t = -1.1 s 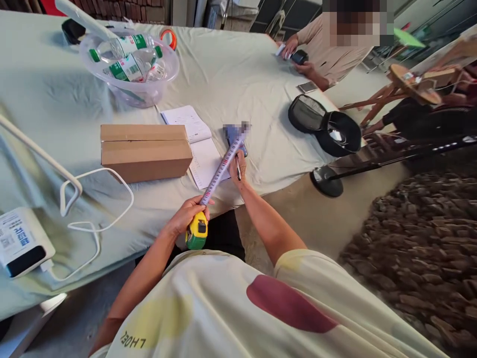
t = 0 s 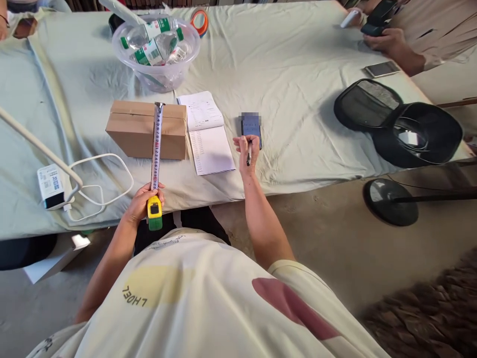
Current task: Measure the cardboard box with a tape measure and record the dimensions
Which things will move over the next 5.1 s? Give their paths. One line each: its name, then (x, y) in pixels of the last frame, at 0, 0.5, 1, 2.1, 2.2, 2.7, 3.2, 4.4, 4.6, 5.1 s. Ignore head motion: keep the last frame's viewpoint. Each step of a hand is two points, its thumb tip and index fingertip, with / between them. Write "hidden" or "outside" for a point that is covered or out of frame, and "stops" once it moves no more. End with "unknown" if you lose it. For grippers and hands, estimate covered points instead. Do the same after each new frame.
yellow and green tape measure: (154, 213) (155, 218) (149, 226) (136, 226) (121, 227) (81, 210) (83, 203) (160, 210) (160, 207) (161, 211)
brown cardboard box: (147, 129) (149, 134) (144, 136) (144, 140) (148, 145) (152, 164) (153, 164) (135, 110) (131, 103) (137, 119)
slim pen: (249, 153) (200, 148) (191, 149) (197, 146) (203, 144) (211, 146) (213, 150) (193, 128) (192, 124) (176, 143)
left hand: (159, 193)/(161, 188) (162, 196)/(164, 193) (156, 198)/(159, 195) (145, 200)/(151, 198) (138, 200)/(145, 200) (109, 191)/(115, 190) (104, 170)/(111, 171) (156, 183)/(165, 180) (157, 180)/(165, 178) (160, 184)/(164, 186)
right hand: (241, 138)/(241, 142) (185, 158)/(192, 130) (175, 161)/(187, 138) (178, 155)/(193, 135) (184, 146)/(196, 129) (192, 149)/(201, 136) (194, 152)/(201, 141) (175, 117)/(194, 123) (173, 113)/(193, 120) (159, 142)/(177, 130)

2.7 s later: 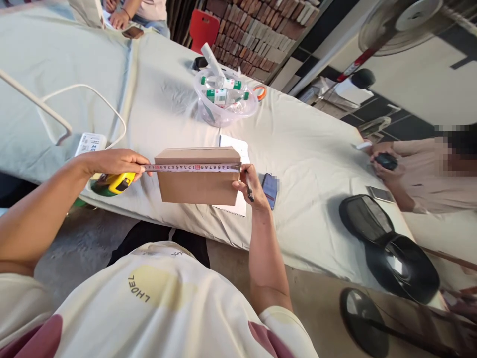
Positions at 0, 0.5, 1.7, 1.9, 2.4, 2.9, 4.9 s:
yellow and green tape measure: (114, 182) (117, 176) (172, 216) (174, 214) (174, 218) (178, 222) (204, 208)
brown cardboard box: (198, 177) (197, 177) (207, 129) (207, 124) (198, 133) stops
slim pen: (248, 187) (246, 190) (237, 163) (239, 161) (213, 166) (249, 200) hidden
left hand: (146, 178)/(148, 179) (152, 159)/(153, 162) (182, 191)/(187, 191) (185, 188)/(189, 190) (186, 193)/(185, 196) (190, 200)/(189, 202) (218, 195)/(215, 197)
right hand: (233, 181)/(240, 173) (231, 184)/(237, 176) (230, 149)/(239, 160) (232, 146)/(239, 157) (202, 158)/(218, 156) (250, 191)/(256, 192) unknown

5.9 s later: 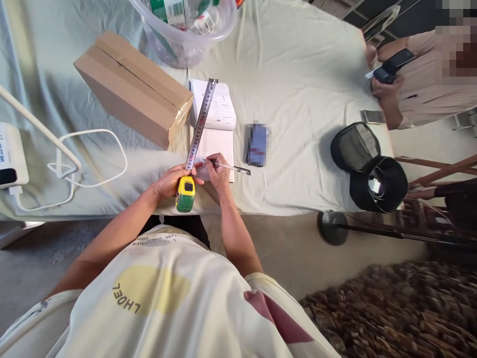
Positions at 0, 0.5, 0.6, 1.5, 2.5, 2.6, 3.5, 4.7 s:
slim pen: (230, 167) (233, 167) (233, 168) (329, 139) (234, 166) stops
right hand: (208, 160)/(208, 162) (207, 159)/(208, 162) (208, 159)/(208, 162) (308, 115)/(297, 122) (210, 159)/(210, 163) stops

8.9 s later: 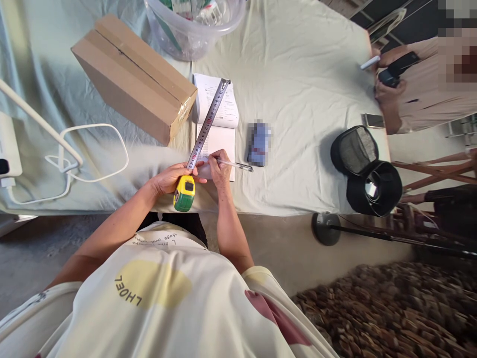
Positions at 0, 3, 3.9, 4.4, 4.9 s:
yellow and green tape measure: (184, 193) (184, 193) (139, 229) (119, 245) (122, 247)
brown cardboard box: (135, 80) (135, 80) (135, 80) (97, 95) (96, 127)
white paper notebook: (216, 126) (221, 129) (207, 136) (196, 153) (196, 153)
slim pen: (233, 163) (245, 169) (218, 132) (179, 143) (194, 160)
left hand: (196, 172)/(194, 175) (195, 172)/(194, 175) (154, 200)/(158, 202) (132, 210)/(133, 211) (138, 214)/(142, 217)
right hand: (211, 156)/(211, 160) (215, 154)/(210, 156) (204, 118)/(214, 113) (157, 140)/(185, 120) (175, 162)/(196, 140)

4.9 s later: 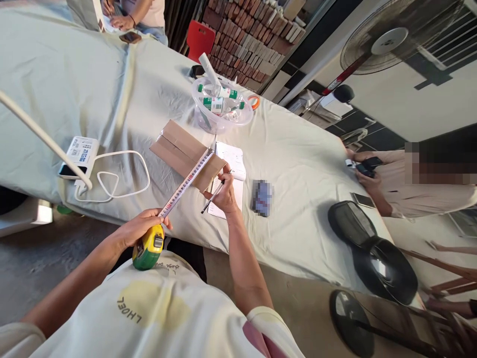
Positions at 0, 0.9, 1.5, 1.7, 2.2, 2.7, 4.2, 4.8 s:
yellow and green tape measure: (148, 247) (130, 211) (119, 187) (121, 197) (159, 225) (156, 225) (218, 190) (223, 186)
brown cardboard box: (187, 156) (204, 189) (205, 196) (206, 191) (204, 158) (204, 143) (185, 138) (185, 138)
white paper notebook: (230, 180) (230, 180) (230, 180) (230, 180) (230, 180) (230, 180) (254, 175) (262, 169)
slim pen: (215, 194) (261, 212) (260, 221) (260, 220) (246, 193) (243, 182) (281, 189) (256, 183)
left hand: (169, 221)/(169, 226) (173, 188)/(166, 197) (154, 187)/(149, 190) (158, 195)/(153, 197) (180, 203)/(177, 208) (175, 203)/(172, 207) (224, 173)/(222, 174) (231, 172)/(228, 172)
right hand: (199, 192)/(219, 180) (237, 201)/(245, 190) (237, 211)/(244, 198) (238, 204)/(243, 195) (235, 178)/(239, 182) (230, 167)/(235, 171) (275, 173)/(261, 173) (256, 172)/(260, 175)

